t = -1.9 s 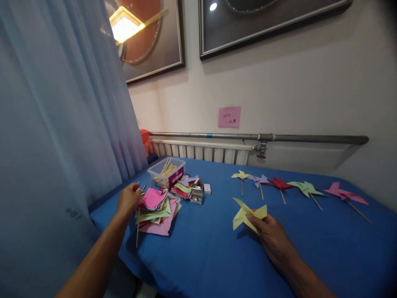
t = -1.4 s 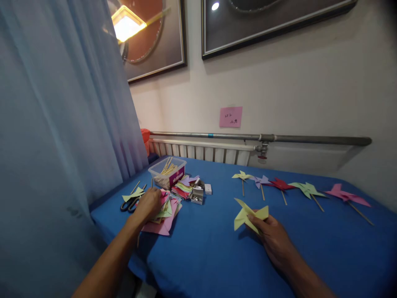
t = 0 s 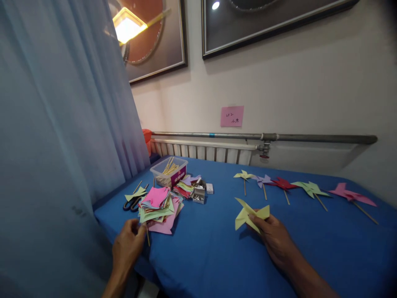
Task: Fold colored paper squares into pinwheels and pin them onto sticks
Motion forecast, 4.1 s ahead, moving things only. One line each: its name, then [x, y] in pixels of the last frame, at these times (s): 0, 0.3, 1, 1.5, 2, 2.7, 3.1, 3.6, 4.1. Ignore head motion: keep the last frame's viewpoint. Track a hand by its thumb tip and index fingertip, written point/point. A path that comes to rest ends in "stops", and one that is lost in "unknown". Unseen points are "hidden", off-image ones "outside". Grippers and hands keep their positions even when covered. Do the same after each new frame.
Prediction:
yellow paper pinwheel: [251, 215] [251, 216] [261, 216] [258, 212] [257, 216] [257, 213] [255, 215] stops
wooden stick: [148, 233] [140, 231] [231, 199] [236, 209] [241, 211] hidden hidden hidden hidden
left hand: [143, 219]/[139, 219] [143, 230]/[139, 223] [230, 203]/[230, 205] [234, 210]/[235, 216] [238, 211]/[240, 217] [240, 216]/[242, 220] stops
right hand: [244, 216]/[250, 212] [247, 215]/[251, 212] [258, 209]/[261, 209] [256, 209]/[257, 210] [254, 211]/[257, 212] [254, 208]/[257, 210] [252, 210]/[254, 212] stops

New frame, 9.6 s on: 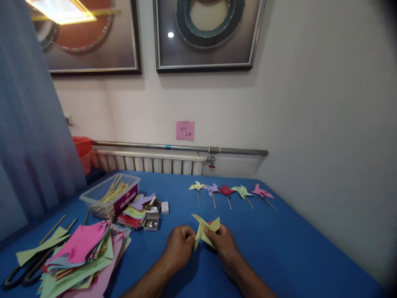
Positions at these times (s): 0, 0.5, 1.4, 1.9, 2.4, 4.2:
yellow paper pinwheel: [205, 229] [205, 229] [190, 212] [191, 208] [188, 205] [190, 202]
wooden stick: hidden hidden [188, 240] [192, 236] [191, 232] [196, 228]
left hand: [193, 237]/[195, 242] [196, 237]/[196, 242] [190, 227]/[189, 229] [194, 224]/[191, 228] [194, 223]/[189, 229] unknown
right hand: [203, 226]/[205, 226] [203, 226]/[203, 225] [205, 221]/[204, 228] [191, 239]/[195, 247] [192, 243]/[193, 247] [200, 239]/[197, 244]

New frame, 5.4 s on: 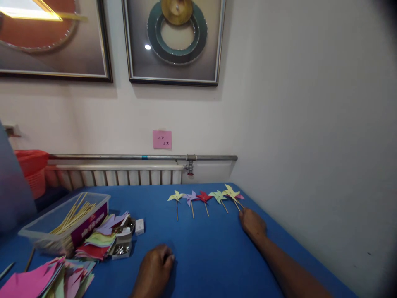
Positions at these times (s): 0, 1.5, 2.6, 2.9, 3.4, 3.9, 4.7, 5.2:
bright pink paper square: [30, 282] [30, 282] [30, 282] [30, 282] [36, 282] outside [186, 243] [176, 244]
left hand: [170, 254]/[170, 263] [170, 257]/[172, 264] [166, 282]/[169, 283] outside outside/[9, 297] outside [172, 248]/[178, 246] [174, 251]/[170, 244]
right hand: [242, 211]/[242, 215] [250, 210]/[249, 213] [171, 267]/[172, 280] [174, 261]/[177, 276] [173, 262]/[176, 275] [172, 263]/[176, 277] [189, 237]/[186, 238] [175, 236]/[172, 237]

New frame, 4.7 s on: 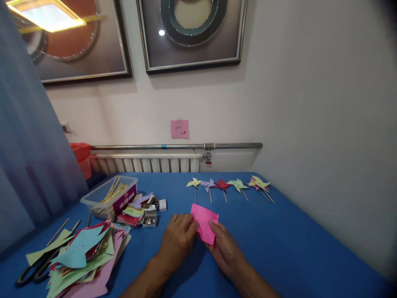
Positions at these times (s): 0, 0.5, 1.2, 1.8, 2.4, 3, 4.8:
bright pink paper square: [204, 223] [196, 222] [192, 231] [192, 232] [192, 232] [192, 233] [197, 228]
left hand: [191, 224]/[197, 223] [193, 226]/[189, 221] [191, 222]/[189, 221] [190, 222]/[189, 220] [190, 220]/[186, 222] [193, 223]/[188, 223] [188, 225]/[195, 228]
right hand: [207, 217]/[204, 218] [193, 214]/[191, 216] [192, 220]/[191, 222] [198, 215]/[198, 221] [192, 223]/[195, 221] [193, 221]/[194, 222] [196, 218]/[196, 220]

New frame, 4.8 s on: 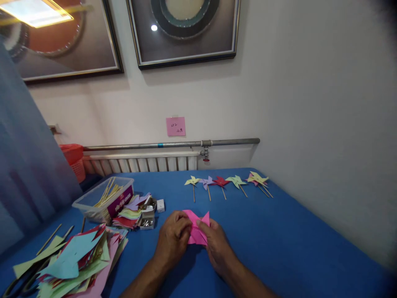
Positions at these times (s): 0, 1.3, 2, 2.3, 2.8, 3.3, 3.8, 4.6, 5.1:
bright pink paper square: [197, 227] [199, 229] [197, 226] [196, 227] [195, 227] [195, 227] [193, 226] [191, 229] [187, 226]
left hand: [187, 225]/[195, 228] [190, 235]/[198, 235] [188, 226]/[190, 230] [188, 226]/[188, 231] [188, 225]/[187, 231] [189, 227]/[187, 233] [191, 222]/[185, 228] [193, 225]/[184, 230] [188, 221]/[180, 227]
right hand: [195, 218]/[194, 220] [195, 223]/[196, 221] [194, 223]/[195, 221] [192, 224]/[194, 221] [191, 225]/[193, 221] [193, 224]/[193, 222] [193, 223]/[195, 222] [190, 225]/[193, 224] [188, 229]/[189, 216]

